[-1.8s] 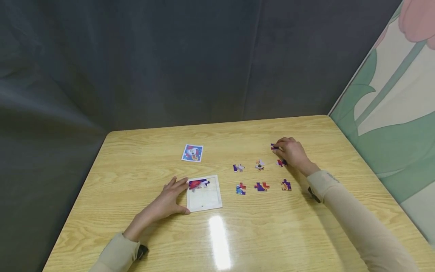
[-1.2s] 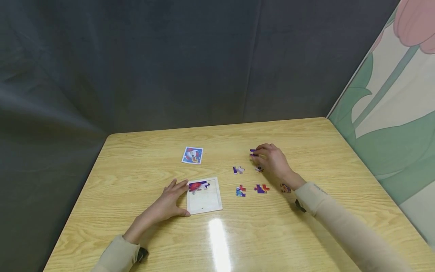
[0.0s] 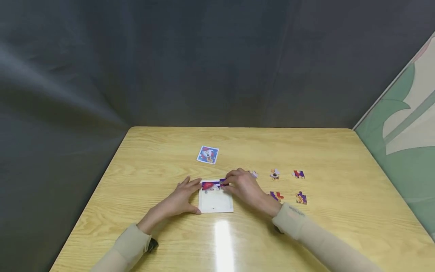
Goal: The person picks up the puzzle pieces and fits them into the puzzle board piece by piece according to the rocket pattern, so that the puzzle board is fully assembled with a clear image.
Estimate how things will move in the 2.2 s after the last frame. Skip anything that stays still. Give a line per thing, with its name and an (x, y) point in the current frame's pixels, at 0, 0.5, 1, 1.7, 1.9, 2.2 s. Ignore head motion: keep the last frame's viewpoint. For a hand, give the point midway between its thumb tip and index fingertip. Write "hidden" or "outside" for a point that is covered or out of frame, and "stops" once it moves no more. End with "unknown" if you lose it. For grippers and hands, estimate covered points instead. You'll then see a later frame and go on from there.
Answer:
right hand: (227, 187) (227, 190) (226, 192) (228, 187) (234, 181) (246, 173)

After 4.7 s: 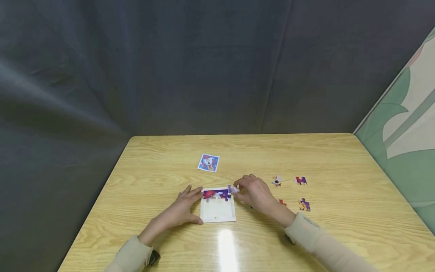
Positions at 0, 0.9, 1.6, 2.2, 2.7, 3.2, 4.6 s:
white and purple edge puzzle piece: (233, 189) (209, 202) stops
right hand: (239, 191) (214, 203) (214, 204) (214, 206) (213, 206) (253, 181) (278, 180)

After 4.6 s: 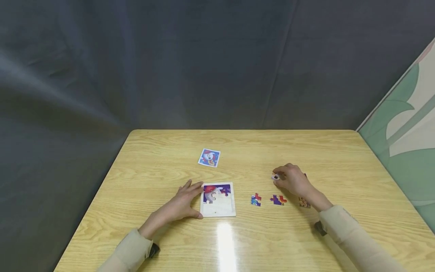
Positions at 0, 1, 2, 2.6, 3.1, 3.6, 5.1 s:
white puzzle piece with black spot: (276, 177) (263, 178) (219, 195) stops
right hand: (279, 177) (268, 180) (222, 197) (222, 198) (221, 199) (220, 199) (306, 177)

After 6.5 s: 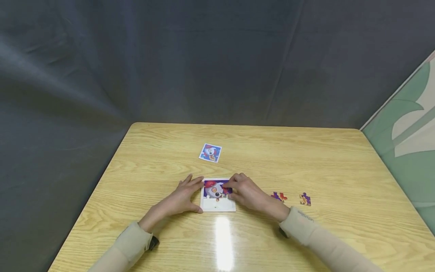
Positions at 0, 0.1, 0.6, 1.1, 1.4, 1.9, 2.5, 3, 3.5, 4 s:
blue and red corner puzzle piece: hidden hidden hidden hidden hidden (256, 196) (254, 196) (221, 201) (208, 202) (208, 202)
right hand: (231, 192) (230, 193) (230, 194) (230, 195) (229, 194) (257, 190) (259, 197) (225, 201) (213, 203) (213, 205)

